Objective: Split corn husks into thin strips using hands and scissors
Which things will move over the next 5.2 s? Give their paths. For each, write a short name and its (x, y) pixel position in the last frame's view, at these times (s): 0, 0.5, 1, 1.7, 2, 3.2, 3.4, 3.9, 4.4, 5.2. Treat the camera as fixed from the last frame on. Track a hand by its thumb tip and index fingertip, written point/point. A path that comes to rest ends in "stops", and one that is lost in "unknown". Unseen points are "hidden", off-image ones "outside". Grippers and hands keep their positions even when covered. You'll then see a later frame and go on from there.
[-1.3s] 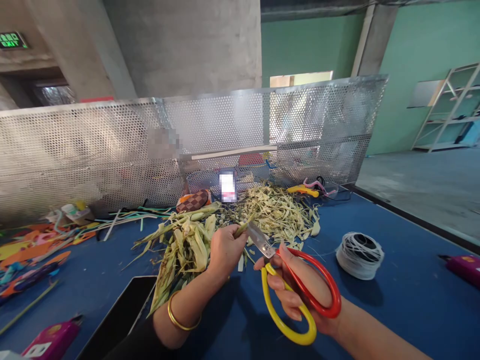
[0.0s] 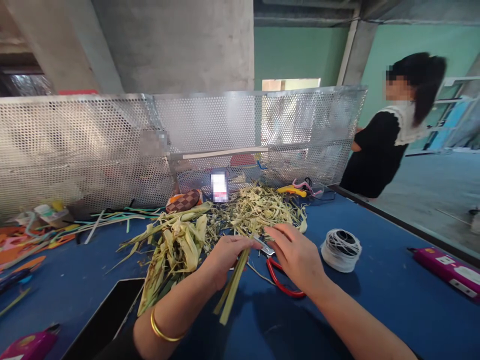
pale green corn husk split into strips: (236, 275) (251, 227) (244, 228) (260, 239) (260, 239) (255, 241) (252, 243) (254, 244) (259, 248) (246, 266)
left hand: (258, 244)/(262, 250) (251, 235)/(254, 257) (258, 256)/(260, 257) (260, 274)/(261, 278) (258, 276)/(258, 283) (266, 274)/(269, 276) (264, 272)/(266, 279) (267, 274)/(265, 286) (268, 278)/(264, 289) (244, 259)/(250, 266)
right hand: (274, 242)/(264, 235) (268, 239)/(267, 246) (251, 260)/(255, 269) (254, 259)/(259, 268) (256, 256)/(261, 264) (258, 260)/(260, 260) (259, 255)/(261, 252) (262, 251)/(261, 244) (259, 251)/(266, 259) (257, 285)/(247, 290)

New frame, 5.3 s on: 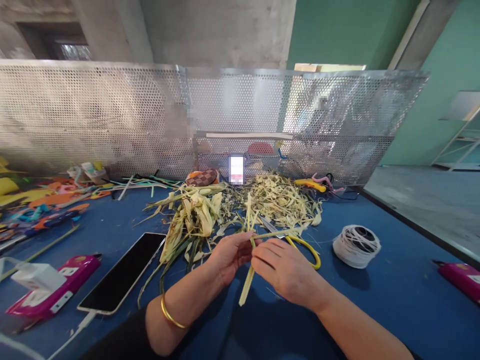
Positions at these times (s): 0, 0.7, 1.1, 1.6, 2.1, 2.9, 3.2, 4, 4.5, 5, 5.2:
pale green corn husk split into strips: (253, 243) (246, 241) (251, 242) (256, 241) (259, 241) (262, 243) (255, 258) (256, 240) (255, 239) (252, 243) (251, 242)
left hand: (253, 234)/(257, 238) (254, 231)/(256, 237) (257, 231)/(261, 238) (262, 238)/(262, 245) (265, 246)/(265, 248) (263, 251)/(267, 253) (266, 254)/(267, 264) (261, 233)/(264, 241) (255, 231)/(260, 233) (250, 232)/(257, 234) (252, 232)/(256, 233)
right hand: (258, 263)/(252, 267) (260, 247)/(255, 238) (261, 246)/(264, 254) (269, 239)/(268, 249) (273, 228)/(275, 232) (267, 242)/(261, 245) (259, 249)/(249, 246) (268, 237)/(259, 235) (270, 238)/(265, 239) (257, 263)/(259, 270) (254, 265)/(250, 268)

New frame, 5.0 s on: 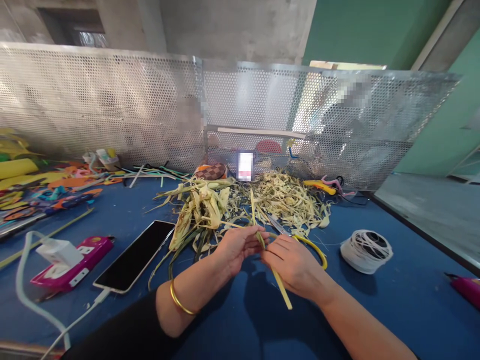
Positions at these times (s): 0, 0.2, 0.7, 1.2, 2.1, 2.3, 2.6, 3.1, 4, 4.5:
pale green corn husk split into strips: (260, 238) (259, 237) (260, 234) (266, 235) (263, 237) (268, 245) (268, 245) (268, 248) (256, 243) (267, 238)
left hand: (258, 227)/(265, 230) (260, 227)/(264, 229) (263, 228)/(268, 227) (265, 229)/(273, 232) (268, 235)/(269, 237) (276, 243)/(275, 247) (277, 245)/(276, 249) (274, 244)/(276, 254) (258, 229)/(262, 229) (272, 232)/(274, 238)
right hand: (265, 257)/(265, 265) (262, 259)/(257, 262) (277, 233)/(272, 238) (281, 231)/(274, 229) (273, 236)/(270, 241) (272, 232)/(272, 238) (275, 228)/(282, 245) (278, 233)/(276, 240) (257, 259)/(250, 253) (279, 225)/(276, 236)

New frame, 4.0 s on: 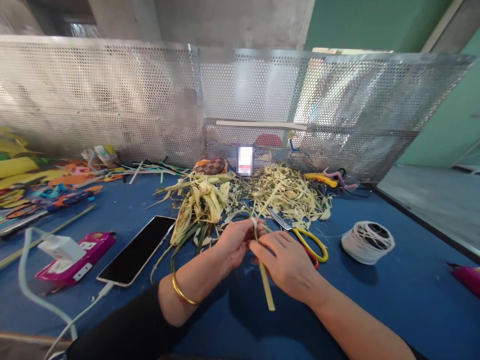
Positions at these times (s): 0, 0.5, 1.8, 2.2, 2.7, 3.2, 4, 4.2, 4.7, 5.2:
pale green corn husk split into strips: (257, 236) (268, 232) (261, 230) (272, 231) (271, 230) (269, 230) (271, 228) (274, 235) (285, 256) (285, 256)
left hand: (259, 222)/(262, 222) (273, 225)/(275, 231) (268, 223)/(260, 223) (279, 232)/(275, 236) (277, 232)/(272, 234) (271, 229)/(267, 230) (271, 231)/(266, 231) (274, 237)/(271, 238) (284, 257)/(288, 259) (289, 261)/(287, 261)
right hand: (257, 252)/(251, 246) (279, 218)/(277, 230) (272, 237)/(260, 235) (282, 223)/(276, 227) (280, 224)/(280, 226) (284, 232)/(278, 236) (280, 230)/(289, 243) (276, 229)/(278, 236) (286, 220)/(291, 233) (292, 212)/(290, 216)

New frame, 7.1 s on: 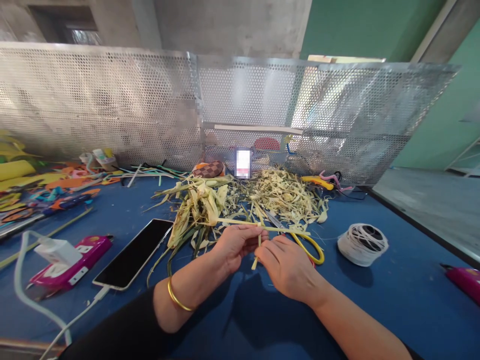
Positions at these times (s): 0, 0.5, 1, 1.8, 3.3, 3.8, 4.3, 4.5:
pale green corn husk split into strips: (260, 231) (261, 234) (260, 228) (263, 231) (271, 246) (270, 240) (261, 231) (261, 234)
left hand: (264, 230)/(264, 232) (263, 233)/(263, 234) (258, 222)/(261, 227) (264, 220)/(266, 236) (284, 263)/(278, 271) (277, 237)/(274, 249) (267, 230)/(265, 237) (266, 232)/(266, 239)
right hand: (261, 254)/(258, 262) (255, 266)/(256, 276) (274, 230)/(273, 233) (276, 226)/(275, 238) (263, 235)/(265, 241) (277, 222)/(278, 237) (272, 236)/(276, 244) (274, 234)/(281, 246)

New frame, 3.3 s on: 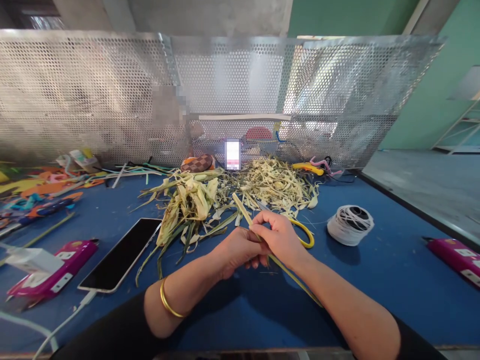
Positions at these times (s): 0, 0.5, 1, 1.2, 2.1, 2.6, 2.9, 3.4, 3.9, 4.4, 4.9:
pale green corn husk split into strips: (259, 236) (258, 230) (249, 222) (250, 224) (245, 222) (244, 221) (249, 207) (256, 204) (248, 217) (261, 235) (262, 242)
left hand: (273, 251)/(267, 260) (264, 226)/(262, 238) (255, 220)/(254, 227) (255, 222)/(254, 229) (253, 218)/(250, 221) (249, 216)/(247, 218) (246, 213)/(251, 203) (246, 210)/(256, 202) (252, 214)/(252, 215) (266, 230)/(265, 237) (269, 235)/(265, 251)
right hand: (251, 225)/(253, 231) (264, 212)/(266, 226) (260, 225)/(265, 234) (263, 224)/(270, 235) (249, 241)/(248, 248) (250, 241)/(248, 251) (263, 224)/(254, 227) (289, 202)/(284, 203) (268, 231)/(258, 230) (262, 213)/(268, 227) (270, 210)/(273, 220)

